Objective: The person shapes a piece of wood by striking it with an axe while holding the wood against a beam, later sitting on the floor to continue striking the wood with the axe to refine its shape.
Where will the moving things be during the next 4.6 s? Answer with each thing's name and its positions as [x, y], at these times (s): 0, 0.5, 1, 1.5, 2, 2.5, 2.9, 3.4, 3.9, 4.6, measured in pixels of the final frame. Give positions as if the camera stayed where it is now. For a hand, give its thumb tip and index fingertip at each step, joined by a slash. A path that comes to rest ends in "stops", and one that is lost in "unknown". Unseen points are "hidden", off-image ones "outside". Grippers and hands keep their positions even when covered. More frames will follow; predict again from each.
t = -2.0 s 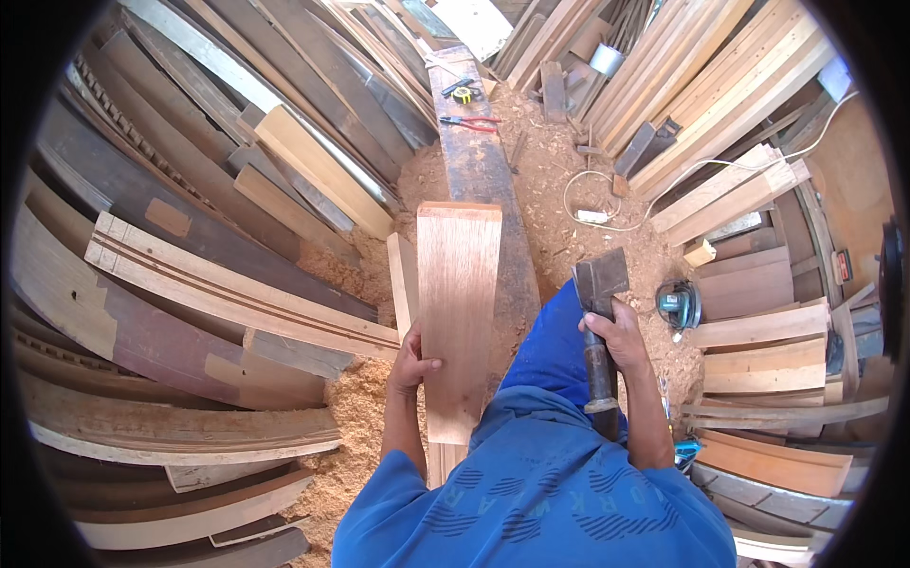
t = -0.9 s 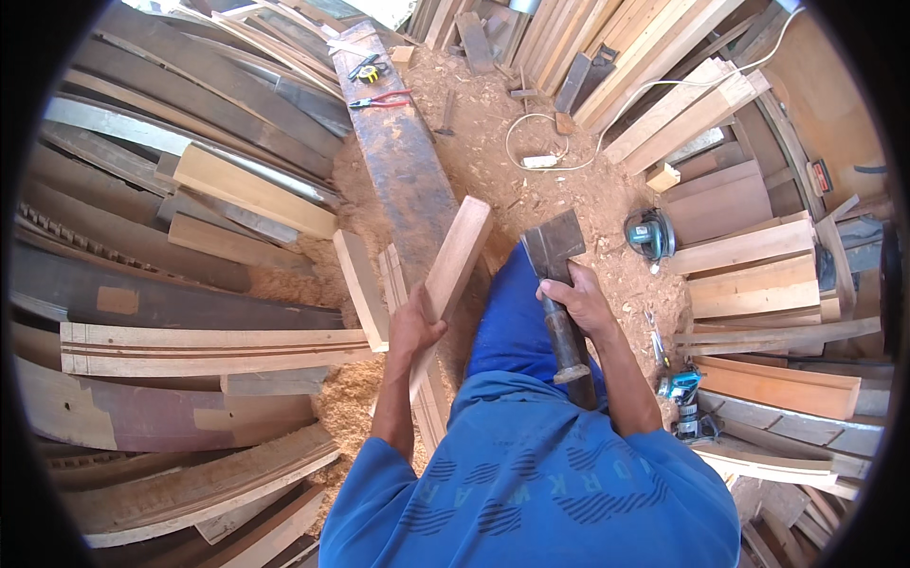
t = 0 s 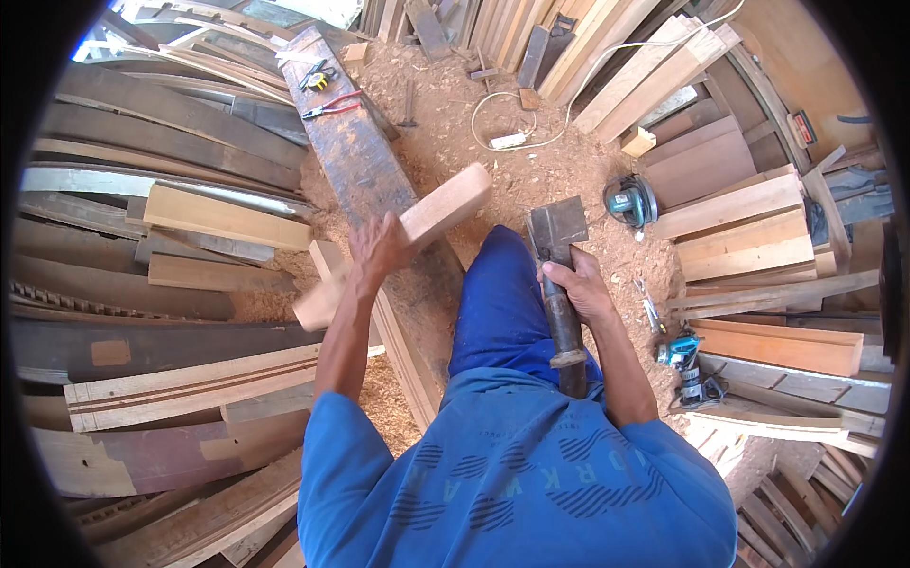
short wooden block: [398, 241] [425, 305] [419, 289] stops
axe with dark handle: [560, 256] [522, 215] [516, 156] [586, 79] [585, 79] [508, 103] [527, 85] [539, 74] [536, 76] [490, 110]
chisel with worn wooden handle: [559, 312] [532, 267] [416, 128] [421, 130] [421, 136] [432, 150] [409, 140] [416, 137] [413, 137] [423, 148]
left hand: [412, 252]/[392, 227] [447, 306]/[398, 269] [447, 121]/[436, 110] [455, 126]/[443, 124] [457, 130]/[445, 131] [467, 147]/[458, 118] [443, 132]/[431, 132] [450, 129]/[438, 131] [446, 127]/[434, 130] [456, 142]/[449, 130]
right hand: [545, 263]/[546, 264] [511, 220]/[510, 230] [501, 165]/[498, 172] [560, 92]/[554, 70] [556, 97]/[551, 70] [498, 131]/[498, 114] [505, 110]/[501, 94] [513, 101]/[510, 83] [510, 105]/[507, 85] [496, 128]/[499, 116]

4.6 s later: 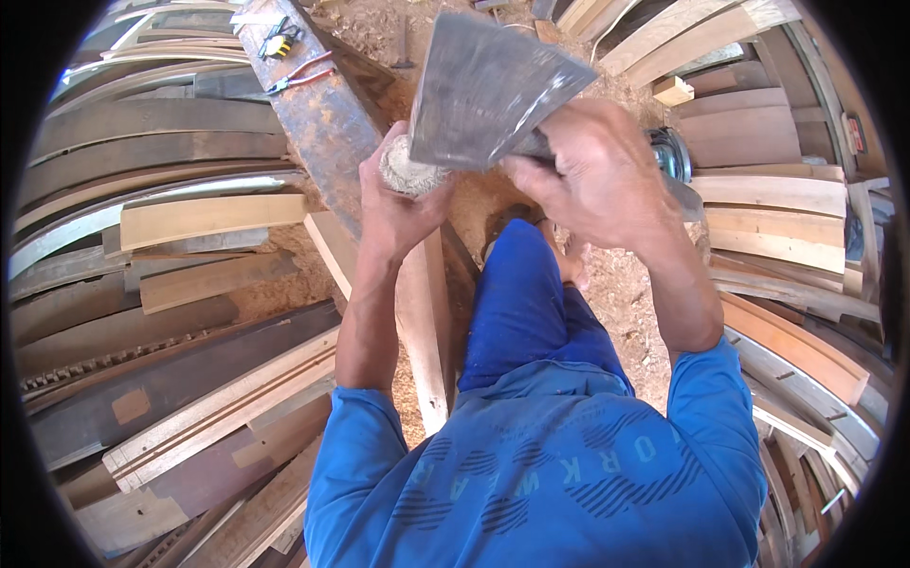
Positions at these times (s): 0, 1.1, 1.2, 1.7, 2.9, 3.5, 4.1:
short wooden block: [422, 315] [422, 315] [422, 315] [419, 322] [402, 295] [379, 269] [365, 183]
axe with dark handle: [512, 121] [520, 114] [528, 169] [560, 223] [579, 225] [593, 239] [597, 249]
chisel with worn wooden handle: [409, 172] [384, 218] [483, 258] [557, 295] [571, 297] [578, 310] [577, 317]
left hand: [459, 158]/[447, 139] [424, 176]/[401, 157] [531, 256]/[525, 240] [433, 266]/[375, 230] [437, 190]/[436, 208] [446, 267]/[463, 212] [445, 231]/[388, 200]
right hand: [522, 156]/[526, 131] [478, 175]/[482, 152] [500, 207]/[493, 198] [547, 251]/[529, 225] [569, 254]/[550, 230] [577, 270]/[561, 239] [575, 278]/[563, 246]

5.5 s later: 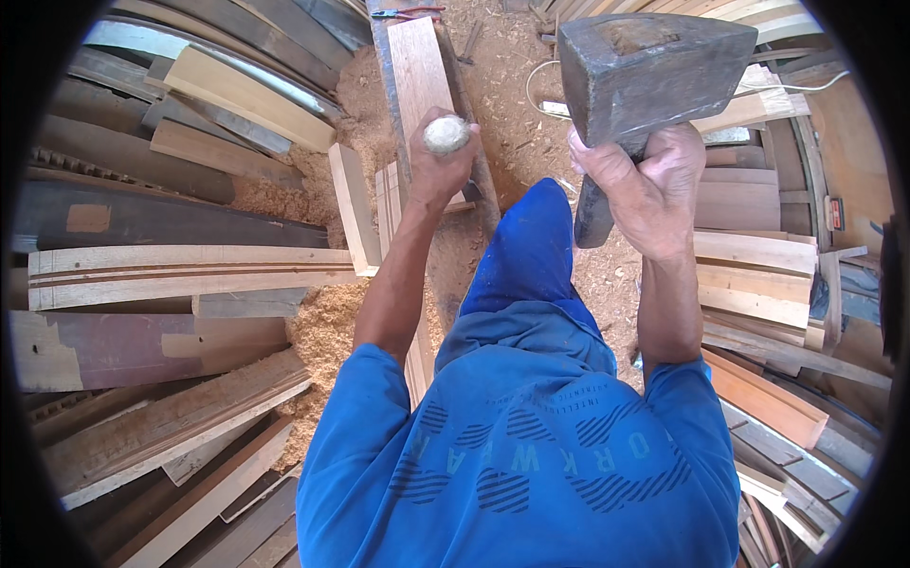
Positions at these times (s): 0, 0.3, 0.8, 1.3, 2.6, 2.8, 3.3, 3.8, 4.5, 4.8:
short wooden block: [427, 102] [427, 102] [427, 102] [427, 102] [405, 125] [354, 170] [336, 202] stops
axe with dark handle: [640, 106] [557, 99] [494, 115] [502, 130] [597, 193] [589, 193] [566, 185] [552, 176] [582, 184] [597, 189]
chisel with worn wooden handle: [446, 138] [452, 154] [452, 155] [441, 160] [588, 252] [583, 255] [566, 251] [554, 242] [572, 247] [583, 251]
long grooved wooden plank: [418, 348] [418, 348] [418, 348] [418, 348] [418, 348] [418, 348] [418, 348] [397, 316] [377, 267] [416, 236]
left hand: [476, 128]/[462, 131] [480, 144]/[466, 142] [483, 142]/[472, 127] [470, 158]/[460, 149] [415, 210]/[382, 177] [371, 253]/[342, 224] [409, 327]/[386, 330] [422, 336]/[405, 315] [412, 295]/[379, 260] [441, 259]/[394, 222]
right hand: [575, 141]/[575, 109] [531, 145]/[540, 123] [511, 138]/[530, 128] [525, 157]/[533, 142] [579, 205]/[567, 195] [573, 205]/[560, 195] [552, 204]/[544, 195] [532, 195]/[528, 188] [564, 201]/[556, 193] [575, 205]/[566, 197]

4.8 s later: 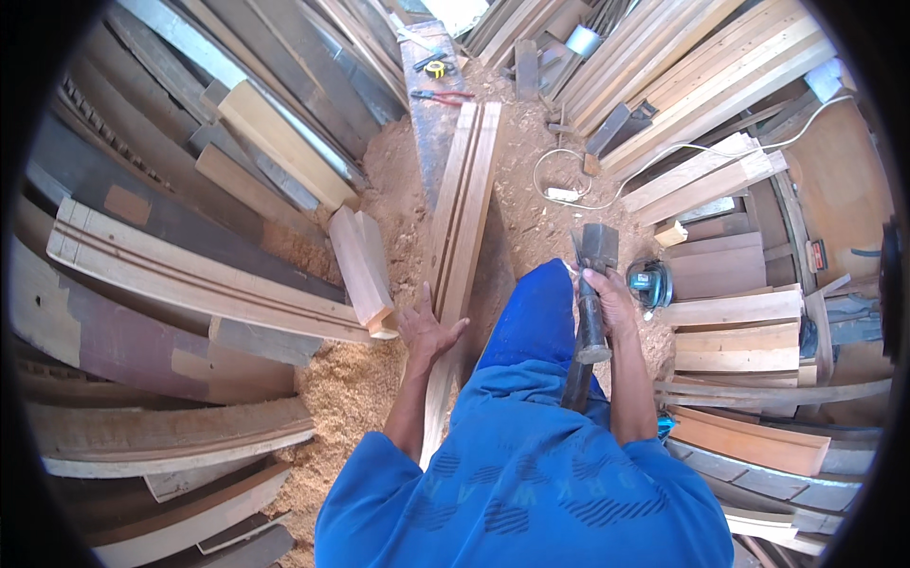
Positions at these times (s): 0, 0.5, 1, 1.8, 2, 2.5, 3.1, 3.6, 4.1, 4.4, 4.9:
axe with dark handle: [600, 256] [605, 249] [589, 251] [639, 187] [641, 173] [641, 143] [635, 147] [583, 148] [578, 151] [574, 124] [571, 137]
chisel with worn wooden handle: [589, 310] [590, 301] [581, 299] [635, 224] [640, 211] [641, 184] [638, 188] [582, 194] [579, 194] [543, 117] [470, 89]
long grooved wooden plank: [449, 291] [444, 292] [495, 250] [494, 259] [490, 256] [517, 180] [492, 212] [463, 177] [509, 70] stops
left hand: [458, 323]/[418, 285] [439, 324]/[426, 308] [454, 361]/[422, 336] [477, 368]/[436, 358] [476, 362]/[440, 357] [483, 191]/[443, 170] [465, 220]/[427, 198] [456, 227]/[416, 218] [532, 195]/[525, 140] [559, 122]/[557, 95] [491, 91]/[478, 88]
right hand: [582, 269]/[573, 264] [590, 262]/[581, 258] [579, 260]/[568, 260] [633, 193]/[622, 195] [632, 177]/[622, 182] [632, 150]/[625, 157] [627, 156]/[621, 163] [574, 159]/[568, 167] [572, 154]/[562, 162] [562, 123]/[555, 128] [543, 147]/[543, 150]

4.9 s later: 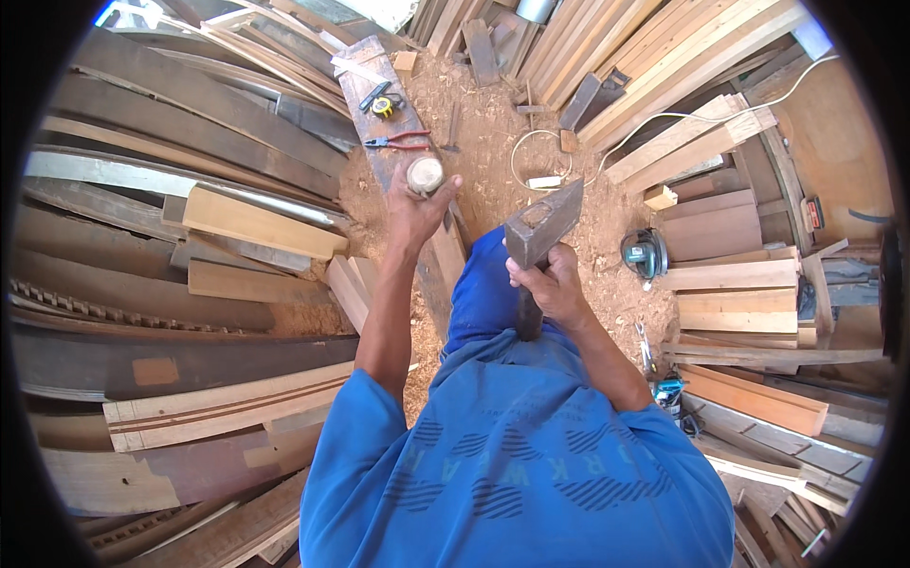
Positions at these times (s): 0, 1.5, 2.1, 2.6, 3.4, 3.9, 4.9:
axe with dark handle: [537, 241] [510, 176] [482, 169] [501, 199] [580, 173] [489, 159] [546, 158]
chisel with worn wooden handle: [425, 177] [445, 204] [439, 212] [432, 191] [446, 201] [445, 204] [444, 185]
left hand: [448, 176]/[434, 170] [469, 202]/[465, 183] [463, 211]/[459, 197] [458, 185]/[446, 176] [474, 195]/[463, 194] [466, 205]/[458, 191] [466, 177]/[457, 172]
right hand: [509, 265]/[511, 260] [486, 197]/[490, 189] [482, 204]/[495, 201] [474, 228]/[474, 212] [513, 200]/[516, 204] [482, 201]/[489, 184] [510, 199]/[511, 184]

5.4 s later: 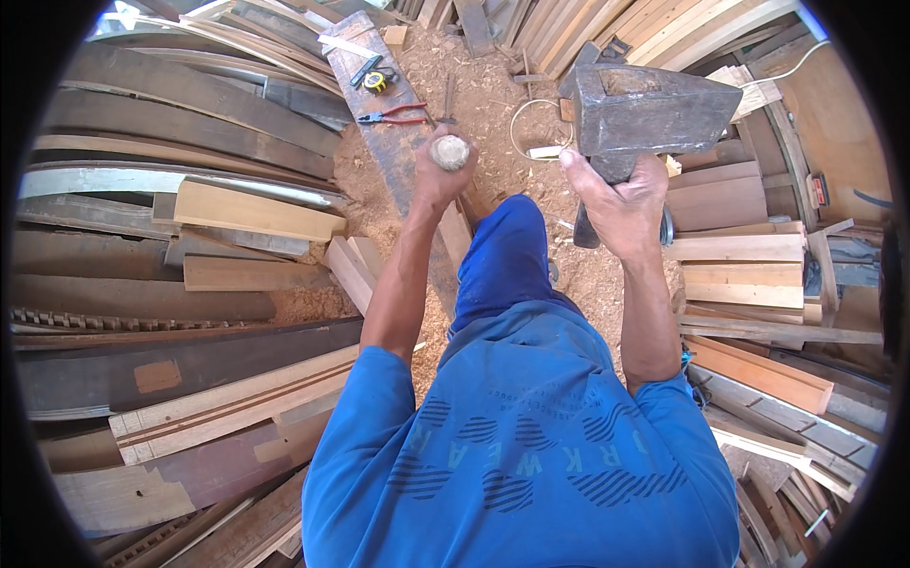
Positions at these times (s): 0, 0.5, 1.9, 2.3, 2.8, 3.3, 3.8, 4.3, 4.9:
axe with dark handle: [637, 125] [662, 125] [683, 131] [486, 154] [491, 125] [477, 144] [587, 95] [507, 134] [492, 138]
chisel with worn wooden handle: [449, 153] [444, 164] [453, 165] [456, 175] [445, 173] [447, 181] [448, 149] [468, 157] [447, 176]
left hand: [476, 146]/[466, 146] [472, 154]/[460, 154] [477, 155]/[467, 155] [482, 163]/[476, 151] [473, 166]/[464, 162] [474, 173]/[466, 164] [474, 146]/[464, 144] [491, 154]/[482, 148] [475, 172]/[471, 154]
right hand: [571, 156]/[572, 145] [573, 147]/[584, 146] [586, 146]/[599, 143] [509, 179]/[521, 168] [507, 163]/[512, 147] [501, 180]/[503, 159] [543, 136]/[551, 131] [522, 157]/[531, 146] [506, 183]/[511, 155]

